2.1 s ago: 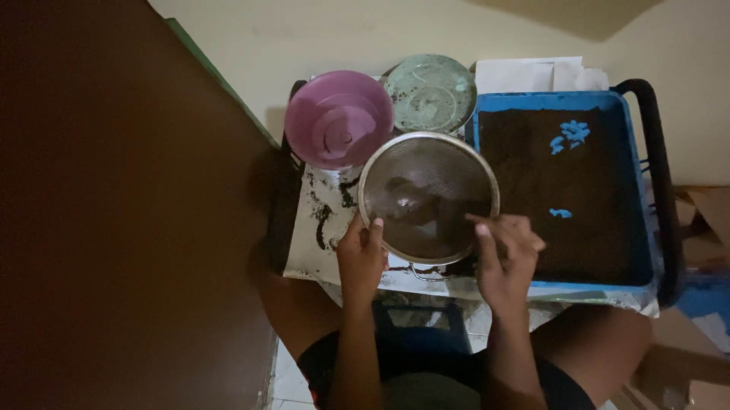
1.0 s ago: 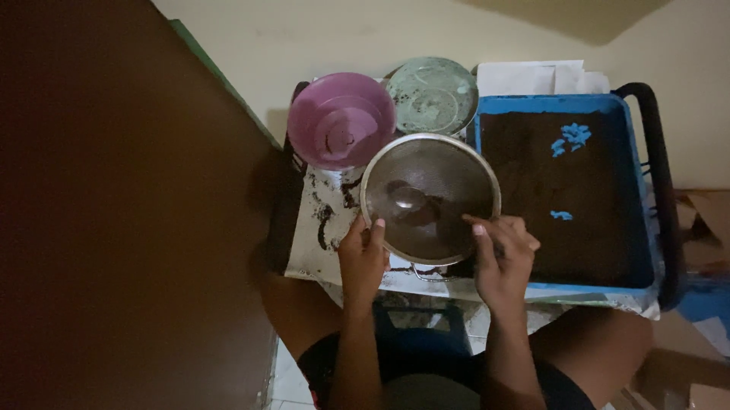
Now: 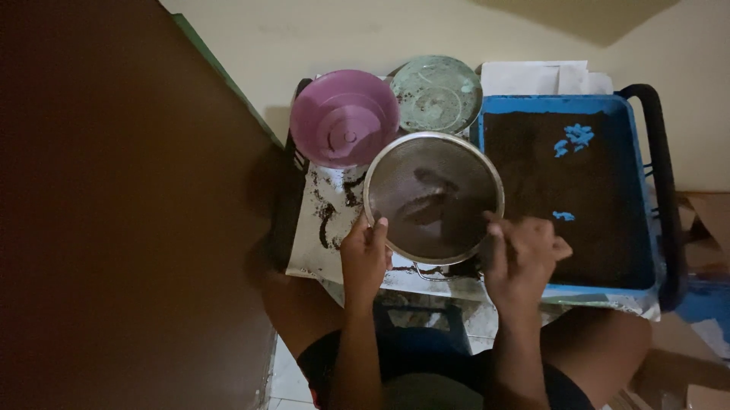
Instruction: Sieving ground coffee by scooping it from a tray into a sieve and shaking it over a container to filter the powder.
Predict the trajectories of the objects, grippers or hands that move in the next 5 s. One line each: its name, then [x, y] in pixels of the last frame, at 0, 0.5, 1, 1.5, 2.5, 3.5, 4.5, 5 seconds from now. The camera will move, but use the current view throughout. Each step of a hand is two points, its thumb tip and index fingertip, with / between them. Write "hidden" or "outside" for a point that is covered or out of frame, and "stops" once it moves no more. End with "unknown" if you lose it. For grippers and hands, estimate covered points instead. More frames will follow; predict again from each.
metal ladle: [462, 199] [448, 209] [451, 215] [455, 214] [452, 206] [452, 213] [473, 192] [460, 201]
right hand: [493, 222]/[486, 216] [481, 221]/[474, 217] [485, 224]/[475, 220] [488, 224]/[480, 222] [491, 231]/[479, 226] [488, 226]/[483, 229] [509, 217]/[505, 216] [489, 217]/[484, 212]

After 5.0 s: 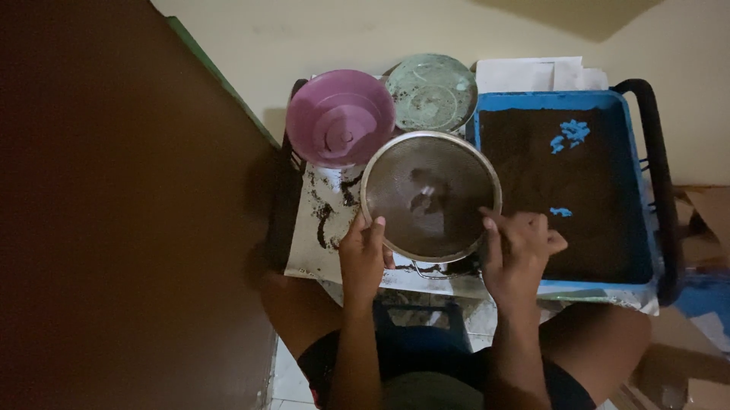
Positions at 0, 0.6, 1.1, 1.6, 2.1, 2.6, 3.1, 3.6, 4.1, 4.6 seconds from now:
metal ladle: [459, 198] [455, 207] [455, 205] [454, 199] [469, 197] [456, 217] [455, 212] [457, 208] [463, 197] [480, 201]
right hand: [488, 214]/[482, 210] [489, 230]/[486, 230] [495, 221]/[492, 220] [490, 216]/[487, 210] [507, 218]/[500, 212] [503, 221]/[494, 225] [496, 222]/[492, 222] [498, 220]/[489, 217] [497, 222]/[490, 213] [514, 233]/[504, 223]

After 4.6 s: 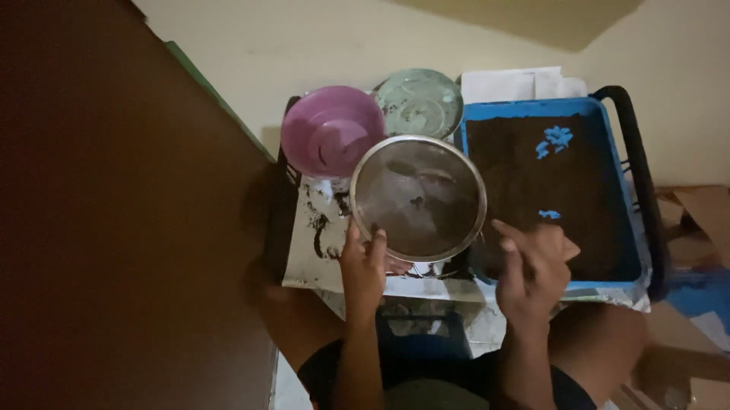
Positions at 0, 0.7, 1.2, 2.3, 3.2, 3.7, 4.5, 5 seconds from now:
round metal mesh sieve: [417, 198] [445, 166] [669, 139] [545, 154] [440, 203] [426, 198] stops
metal ladle: [465, 203] [633, 205] outside outside [594, 207] [583, 208] [600, 197] [570, 207]
left hand: [377, 230]/[358, 210] [405, 221]/[379, 180] [606, 171]/[684, 143] [477, 193]/[473, 156] [393, 232]/[373, 207] [389, 231]/[370, 212] [380, 230]/[369, 212] [384, 230]/[371, 207]
right hand: [499, 231]/[489, 222] [712, 290]/[703, 275] outside outside [600, 233]/[600, 221] [606, 237]/[598, 224] [610, 238]/[607, 218] [590, 230]/[582, 218]

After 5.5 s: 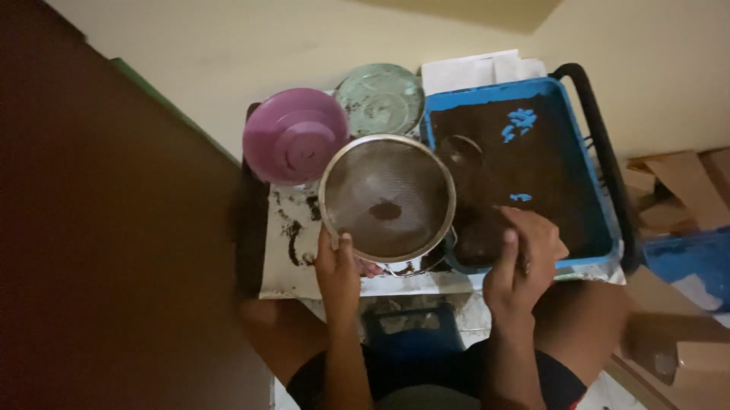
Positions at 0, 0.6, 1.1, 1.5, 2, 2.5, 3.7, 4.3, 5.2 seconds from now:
metal ladle: [484, 182] [543, 190] [539, 190] [506, 171] [540, 186] [531, 186] [536, 183] [540, 175] [521, 187]
right hand: [516, 225]/[508, 203] [556, 215]/[553, 201] [554, 216]/[550, 203] [529, 224]/[522, 202] [553, 215]/[549, 200] [548, 216]/[541, 203] [539, 213]/[544, 195] [556, 213]/[552, 197] [542, 214]/[537, 202]

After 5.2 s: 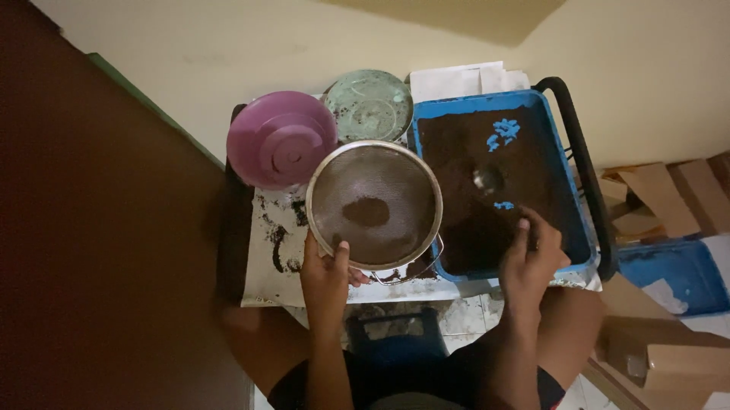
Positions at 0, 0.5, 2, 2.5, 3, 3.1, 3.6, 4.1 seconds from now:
metal ladle: [505, 196] [514, 186] [476, 176] [511, 191] [496, 202] [496, 202] [474, 178] [525, 191]
right hand: [525, 223]/[521, 211] [533, 226]/[525, 209] [507, 233]/[499, 211] [531, 225]/[526, 209] [515, 225]/[510, 216] [518, 225]/[513, 215] [497, 232]/[491, 211] [539, 225]/[537, 210]

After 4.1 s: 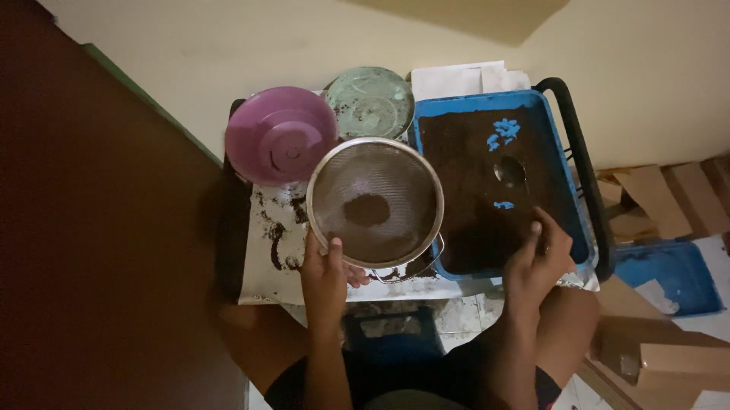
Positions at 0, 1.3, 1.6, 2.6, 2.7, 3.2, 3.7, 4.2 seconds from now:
metal ladle: [525, 190] [489, 176] [491, 175] [510, 205] [513, 206] [503, 171] [539, 197] [512, 205]
left hand: [334, 243]/[318, 220] [331, 243]/[317, 217] [333, 242]/[320, 217] [336, 243]/[323, 219] [336, 242]/[323, 218] [339, 242]/[333, 219] stops
right hand: [539, 224]/[537, 209] [517, 230]/[511, 208] [516, 232]/[509, 210] [528, 224]/[527, 215] [531, 225]/[531, 215] [520, 236]/[518, 219] [551, 229]/[554, 213] [532, 229]/[531, 216]

